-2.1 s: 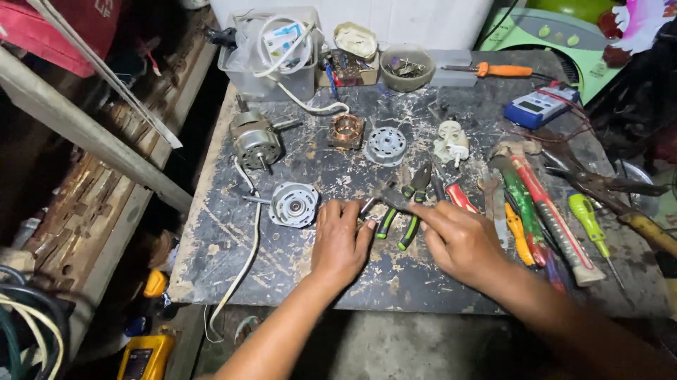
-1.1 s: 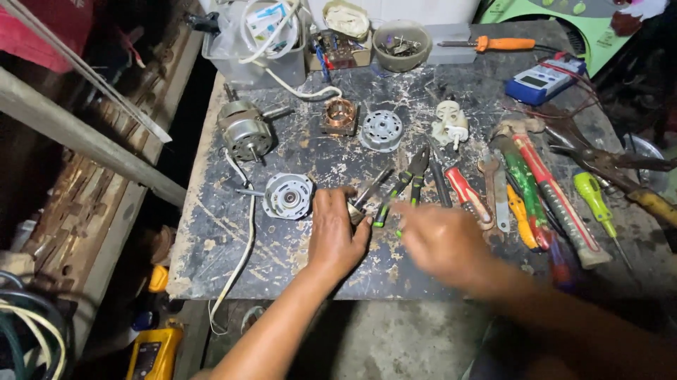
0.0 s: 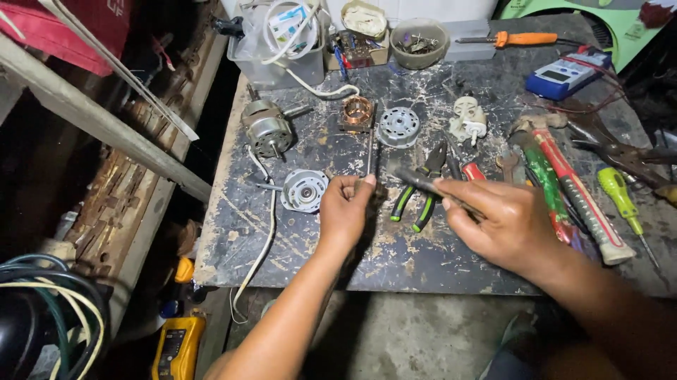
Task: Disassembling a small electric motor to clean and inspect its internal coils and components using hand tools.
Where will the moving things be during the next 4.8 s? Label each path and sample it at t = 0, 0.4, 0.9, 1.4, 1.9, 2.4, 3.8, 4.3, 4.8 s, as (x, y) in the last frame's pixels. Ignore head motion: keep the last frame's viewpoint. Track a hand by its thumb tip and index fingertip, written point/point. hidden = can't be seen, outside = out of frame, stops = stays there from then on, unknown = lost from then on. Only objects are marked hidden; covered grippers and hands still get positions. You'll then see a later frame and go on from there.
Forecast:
metal motor rotor with shaft: (369, 182) (373, 187) (374, 189) (364, 191) (364, 190) (362, 190) (364, 187) (362, 199) (366, 206)
flat metal file with reddish handle: (420, 183) (400, 229) (394, 230) (401, 217) (393, 221) (387, 225) (382, 233) (390, 203) (392, 194)
left hand: (370, 179)/(360, 186) (361, 175)/(364, 189) (359, 177)/(364, 187) (346, 181)/(361, 182) (346, 177)/(369, 187) (337, 174)/(364, 182) (339, 170)/(365, 183) (373, 199)/(370, 195) (374, 219)/(366, 199)
right hand: (456, 201)/(438, 194) (436, 244)/(418, 237) (424, 244)/(408, 238) (433, 232)/(418, 224) (425, 239)/(412, 231) (428, 244)/(408, 233) (423, 251)/(405, 245) (419, 222)/(405, 211) (417, 214)/(406, 206)

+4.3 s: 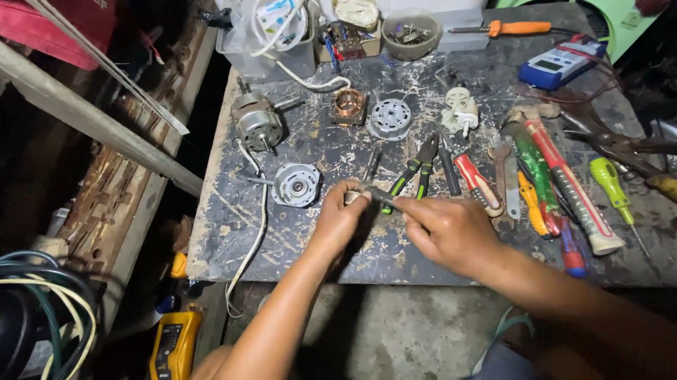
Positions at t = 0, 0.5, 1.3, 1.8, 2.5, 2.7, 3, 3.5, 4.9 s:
flat metal file with reddish handle: (383, 197) (386, 188) (371, 198) (383, 191) (381, 185) (379, 198) (376, 195) (384, 192) (383, 179)
left hand: (368, 194)/(365, 190) (369, 215)/(361, 194) (370, 213)/(350, 193) (368, 212)/(350, 193) (371, 207)/(353, 197) (371, 210)/(354, 201) (370, 215)/(353, 193) (368, 214)/(350, 198) (359, 199)/(346, 183)
right hand: (412, 216)/(398, 206) (411, 209)/(400, 201) (399, 216)/(383, 206) (410, 212)/(398, 202) (410, 206)/(395, 197) (404, 220)/(391, 211) (404, 217)/(388, 207) (415, 205)/(396, 196) (400, 197)/(392, 184)

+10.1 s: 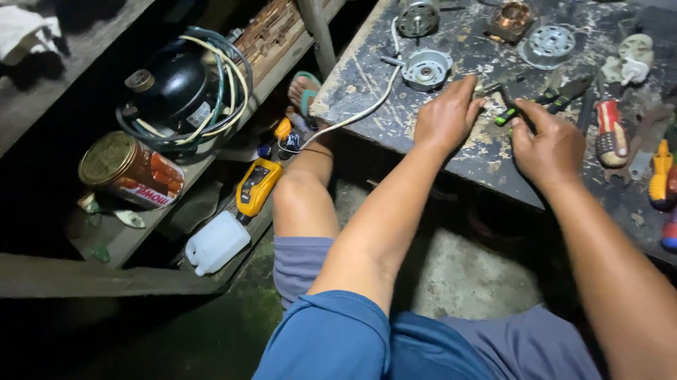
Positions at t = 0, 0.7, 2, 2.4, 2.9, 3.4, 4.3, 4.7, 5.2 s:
flat metal file with reddish handle: (511, 102) (510, 103) (538, 90) (516, 98) (545, 90) (528, 97) (544, 119) (546, 133) (551, 119)
left hand: (481, 101)/(469, 83) (483, 111)/(477, 87) (484, 108)/(488, 76) (481, 109)/(487, 77) (477, 106)/(483, 74) (472, 111)/(494, 80) (481, 118)/(498, 86) (479, 113)/(498, 82) (484, 113)/(502, 82)
right hand: (522, 124)/(520, 104) (521, 134)/(519, 113) (564, 112)/(547, 102) (541, 121)/(532, 111) (567, 108)/(567, 93) (558, 123)/(546, 105) (567, 134)/(568, 119) (571, 144)/(563, 137) (571, 132)/(568, 122)

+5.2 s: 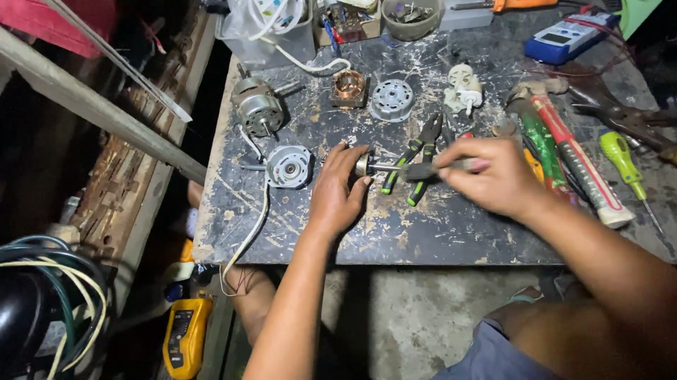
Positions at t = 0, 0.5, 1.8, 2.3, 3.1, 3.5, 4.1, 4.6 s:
metal motor rotor with shaft: (363, 165) (362, 166) (366, 172) (364, 175) (362, 168) (363, 170) (361, 173) (350, 175)
flat metal file with reddish handle: (423, 170) (430, 169) (400, 173) (398, 178) (420, 167) (426, 168) (408, 173) (404, 171)
left hand: (367, 181)/(367, 148) (367, 181)/(367, 149) (370, 188)/(369, 163) (366, 192)/(371, 155) (370, 184)/(363, 157) (371, 185)/(365, 160) (363, 180)/(369, 150) (355, 189)/(358, 147)
right hand: (446, 175)/(438, 169) (456, 172)/(447, 166) (427, 179)/(417, 169) (421, 178)/(414, 169) (445, 177)/(436, 167) (448, 172)/(442, 166) (430, 177)/(422, 169) (426, 176)/(417, 166)

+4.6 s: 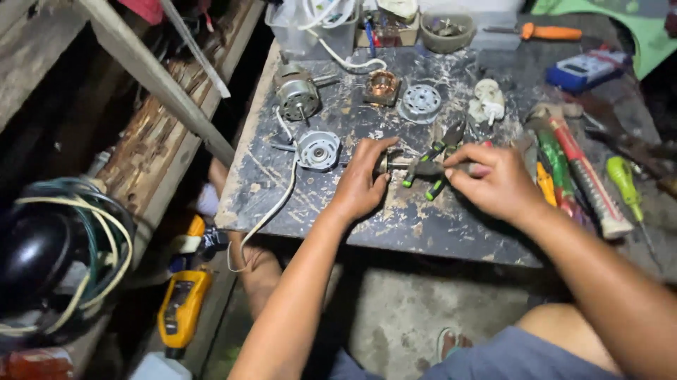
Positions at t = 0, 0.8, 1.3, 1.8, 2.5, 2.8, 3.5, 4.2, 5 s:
metal motor rotor with shaft: (383, 164) (391, 156) (396, 156) (391, 157) (385, 152) stops
flat metal file with reddish handle: (434, 169) (428, 159) (433, 160) (428, 160) (457, 160) (431, 160) (441, 154) (419, 141) (432, 159)
left hand: (385, 177)/(396, 139) (391, 168)/(399, 139) (391, 169)/(404, 139) (389, 171)/(402, 140) (386, 164)/(391, 131) (390, 167)/(389, 140) (390, 163)/(385, 136) (386, 165)/(390, 137) (382, 169)/(391, 138)
right hand: (453, 177)/(447, 166) (449, 164)/(444, 156) (454, 163)/(445, 156) (450, 167)/(442, 159) (478, 165)/(470, 158) (453, 165)/(444, 159) (463, 164)/(455, 156) (439, 151)/(430, 143) (449, 161)/(444, 159)

